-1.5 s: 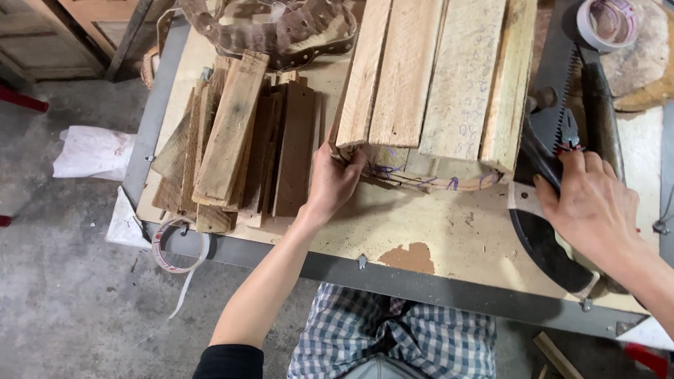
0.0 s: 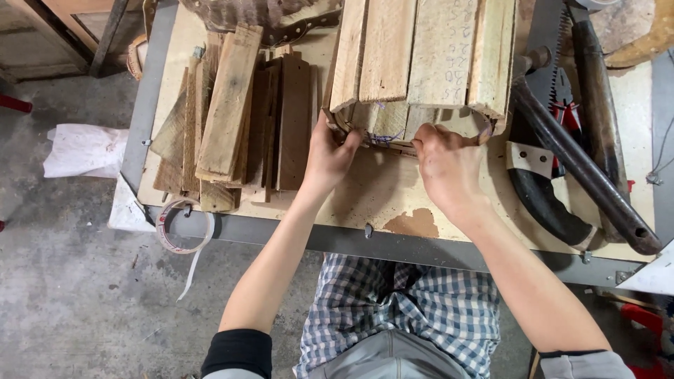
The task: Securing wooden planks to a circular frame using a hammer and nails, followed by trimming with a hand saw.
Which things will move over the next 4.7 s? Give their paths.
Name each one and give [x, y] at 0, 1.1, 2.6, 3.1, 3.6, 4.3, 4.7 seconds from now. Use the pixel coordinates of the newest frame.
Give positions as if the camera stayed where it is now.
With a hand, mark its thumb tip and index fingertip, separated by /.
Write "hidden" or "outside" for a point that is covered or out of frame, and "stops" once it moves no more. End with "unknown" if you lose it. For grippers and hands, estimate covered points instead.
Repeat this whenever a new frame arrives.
claw hammer with dark handle: [574, 156] [574, 156] [561, 140] [651, 162] [478, 217] [466, 210] [466, 205]
left hand: [355, 132]/[347, 109] [415, 150]/[413, 142] [412, 153]/[410, 151] [419, 155]/[413, 148] [415, 154]/[412, 149] [424, 155]/[417, 150] [423, 153]/[415, 149]
right hand: [418, 146]/[424, 150] [426, 155]/[430, 125] [550, 148]/[574, 149] [623, 207]/[620, 231] [472, 246]/[481, 188] [455, 224]/[466, 175] [455, 221]/[466, 167]

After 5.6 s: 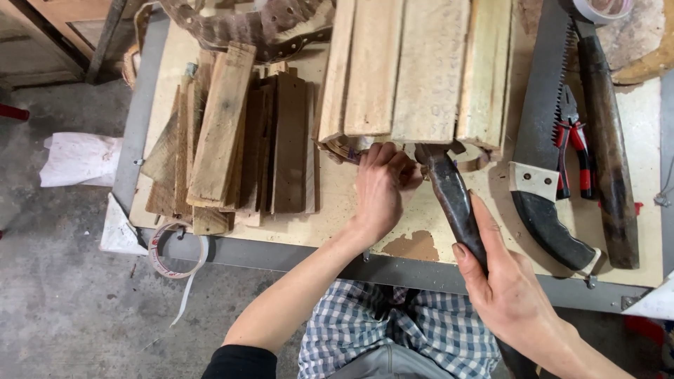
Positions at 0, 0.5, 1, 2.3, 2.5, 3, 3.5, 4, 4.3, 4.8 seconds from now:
claw hammer with dark handle: [465, 230] [460, 231] [464, 228] [466, 231] [466, 231] [465, 233] [557, 282] [611, 249] [611, 203] [581, 129]
cylindrical frame of wooden planks: [415, 82] [416, 90] [415, 90] [413, 86] [412, 85] [413, 86] [408, 82] [402, 79] [409, 76] [403, 63]
left hand: [418, 174]/[410, 170] [421, 172]/[410, 171] [410, 175]/[406, 172] [412, 173]/[409, 172] [416, 172]/[408, 172] [422, 175]/[413, 168] [420, 173]/[404, 172] [411, 172]/[404, 157] [404, 178]/[410, 168] [373, 199]/[404, 180]
right hand: [459, 253]/[473, 195] [454, 254]/[468, 195] [459, 257]/[474, 197] [459, 257]/[476, 199] [459, 255]/[476, 196] [460, 258]/[473, 198] [548, 331]/[576, 268] [603, 276]/[620, 212] [591, 228]/[608, 171] [575, 154]/[579, 92]

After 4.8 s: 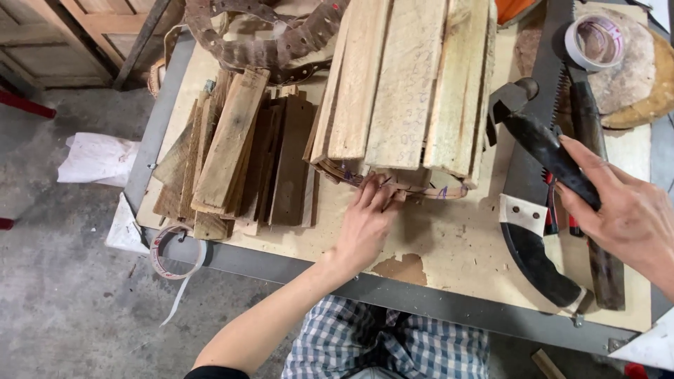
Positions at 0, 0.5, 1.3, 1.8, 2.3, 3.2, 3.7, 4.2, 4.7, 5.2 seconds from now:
claw hammer with dark handle: [569, 171] [543, 162] [505, 184] [504, 186] [502, 178] [503, 174] [504, 176] [506, 174] [523, 173] [533, 186]
left hand: [369, 220]/[400, 205] [379, 215]/[405, 200] [382, 226]/[392, 209] [377, 226]/[395, 203] [384, 225]/[394, 204] [377, 221]/[395, 200] [381, 218]/[393, 204] [383, 218]/[395, 205] [410, 205]/[399, 198] [409, 193]/[404, 195]
right hand: [563, 194]/[567, 136] [542, 177]/[529, 135] [504, 202]/[487, 166] [507, 207]/[489, 169] [506, 199]/[489, 163] [500, 190]/[488, 158] [506, 193]/[488, 161] [503, 193]/[485, 158] [535, 192]/[530, 159] [535, 206]/[534, 170]

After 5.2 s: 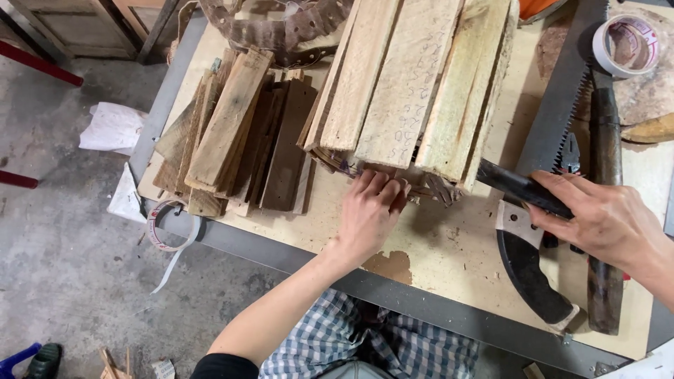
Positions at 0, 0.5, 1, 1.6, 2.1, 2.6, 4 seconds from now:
claw hammer with dark handle: [535, 194] [515, 195] [508, 186] [508, 183] [528, 173] [529, 202] [563, 249]
left hand: [402, 188]/[397, 190] [404, 195]/[394, 194] [402, 200]/[391, 186] [403, 198]/[395, 190] [399, 190]/[392, 191] [397, 196]/[398, 186] [384, 210]/[399, 193]
right hand: [535, 214]/[538, 177] [506, 209]/[498, 176] [507, 206]/[489, 165] [508, 203]/[491, 164] [533, 195]/[530, 157] [524, 219]/[539, 185] [418, 234]/[418, 188]

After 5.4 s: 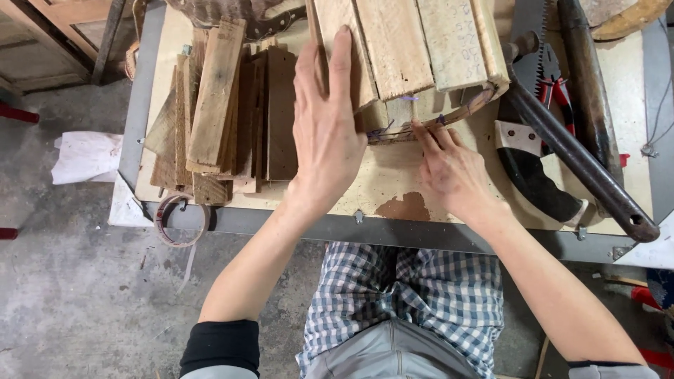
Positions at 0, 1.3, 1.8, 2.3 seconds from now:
claw hammer with dark handle: [569, 147] [553, 128] [550, 121] [639, 159]
cylindrical frame of wooden planks: [405, 61] [410, 31] [408, 33] [402, 32]
left hand: [340, 116]/[341, 32] [333, 104]/outside [332, 98]/outside [325, 102]/outside
right hand: [425, 157]/[416, 119] [538, 137]/[564, 117] [530, 122]/[554, 127] [614, 165]/[609, 194]

